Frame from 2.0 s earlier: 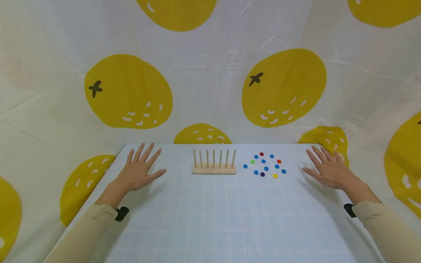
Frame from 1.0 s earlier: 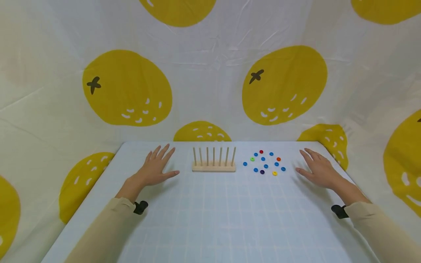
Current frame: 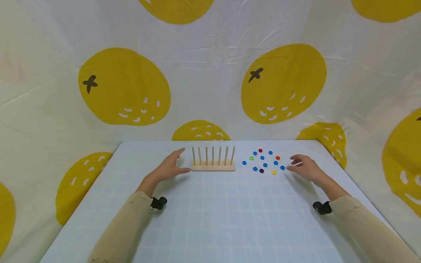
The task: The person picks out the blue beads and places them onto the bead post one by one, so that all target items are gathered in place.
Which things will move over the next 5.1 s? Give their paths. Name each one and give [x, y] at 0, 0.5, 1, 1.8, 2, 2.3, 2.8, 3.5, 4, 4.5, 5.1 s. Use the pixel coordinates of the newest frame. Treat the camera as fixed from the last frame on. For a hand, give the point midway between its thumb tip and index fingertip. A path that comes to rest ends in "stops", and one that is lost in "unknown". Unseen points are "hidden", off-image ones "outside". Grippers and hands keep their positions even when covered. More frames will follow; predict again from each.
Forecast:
blue bead: [282, 168] [282, 168] [282, 168] [281, 169] [280, 169] [277, 163] [265, 156] [243, 154] [229, 152] [215, 150] [200, 147]
left hand: [186, 160] [189, 161] [192, 164] stops
right hand: [289, 164] [287, 168] [284, 169] [283, 171] [282, 171] [278, 166] [265, 159] [243, 157] [227, 156] [212, 153] [198, 147]

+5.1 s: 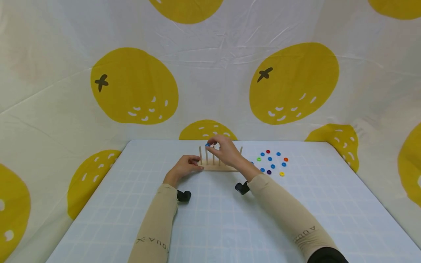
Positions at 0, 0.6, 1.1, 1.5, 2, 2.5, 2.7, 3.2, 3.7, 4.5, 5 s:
blue bead: [207, 146] [200, 145] [200, 150] [200, 150] [201, 164] stops
right hand: [205, 147] [198, 148] [198, 152] [198, 152] [200, 149] [214, 148] [223, 149] [247, 150] [272, 148] [281, 153] [281, 155]

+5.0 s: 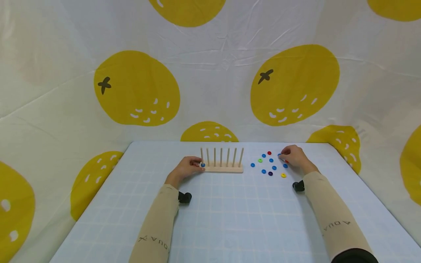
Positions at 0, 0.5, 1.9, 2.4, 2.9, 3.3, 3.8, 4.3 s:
blue bead: [280, 156] [279, 156] [262, 147] [247, 147] [230, 147] [220, 146] [208, 146] [202, 145]
right hand: [282, 156] [281, 157] [262, 149] [247, 150] [229, 150] [219, 149] [207, 149] [201, 148]

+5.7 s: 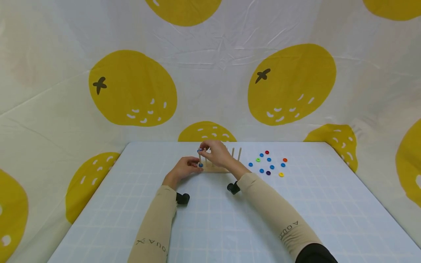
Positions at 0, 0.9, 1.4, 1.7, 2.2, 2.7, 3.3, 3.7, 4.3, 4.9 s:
blue bead: [200, 150] [200, 164] stops
right hand: [198, 152] [201, 148] [209, 148] [218, 147] [240, 151] [271, 154] [290, 163] [287, 166] [285, 168] [282, 165]

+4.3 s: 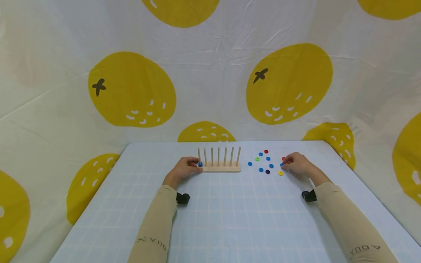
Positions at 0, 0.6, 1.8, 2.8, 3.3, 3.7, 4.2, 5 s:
blue bead: [282, 164] [280, 163] [251, 150] [221, 145] [209, 144] [203, 145] [200, 146] [198, 148]
right hand: [284, 167] [281, 164] [251, 153] [220, 147] [207, 147] [201, 147] [197, 149] [197, 150]

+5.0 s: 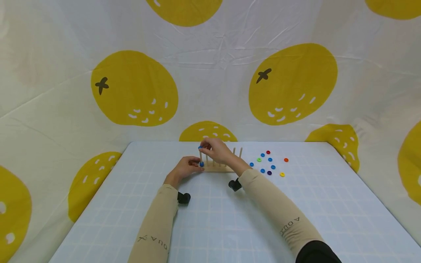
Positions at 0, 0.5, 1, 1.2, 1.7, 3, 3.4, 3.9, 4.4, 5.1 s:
blue bead: [200, 148] [200, 147] [200, 148] [200, 149] [201, 162] stops
blue bead: [273, 167] [273, 167] [273, 167] [273, 167] [273, 167] [273, 167] [273, 167] [273, 167] [273, 168] [270, 157]
right hand: [199, 150] [198, 150] [198, 150] [199, 150] [207, 148] [264, 156] [273, 164] [273, 167] [274, 169] [270, 160]

